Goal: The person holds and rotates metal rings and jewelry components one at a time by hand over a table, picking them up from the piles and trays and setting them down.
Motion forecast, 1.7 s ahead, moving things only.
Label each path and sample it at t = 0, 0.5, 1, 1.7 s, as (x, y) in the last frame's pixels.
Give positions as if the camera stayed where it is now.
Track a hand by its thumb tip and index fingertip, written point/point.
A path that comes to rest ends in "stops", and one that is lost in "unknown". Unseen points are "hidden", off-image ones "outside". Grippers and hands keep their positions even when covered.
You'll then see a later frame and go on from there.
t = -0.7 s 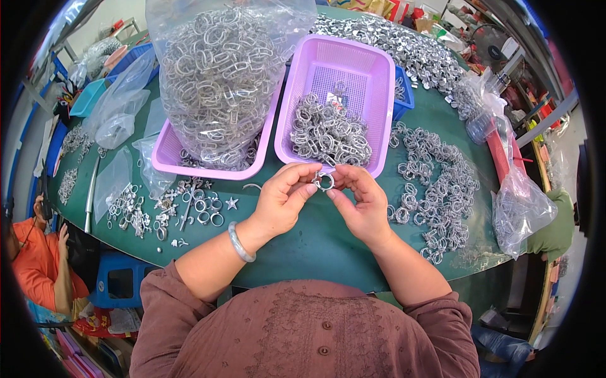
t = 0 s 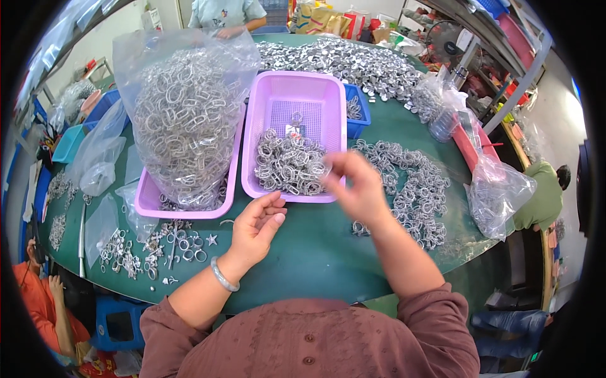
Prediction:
silver metal ring: hidden hidden (379, 154) (355, 179)
left hand: (280, 217)/(279, 194) (286, 223)/(292, 211) (286, 225)/(295, 216) (290, 227)/(297, 214)
right hand: (323, 178)/(327, 160) (375, 112)/(378, 104) (376, 162)/(381, 158) (365, 187)/(365, 173)

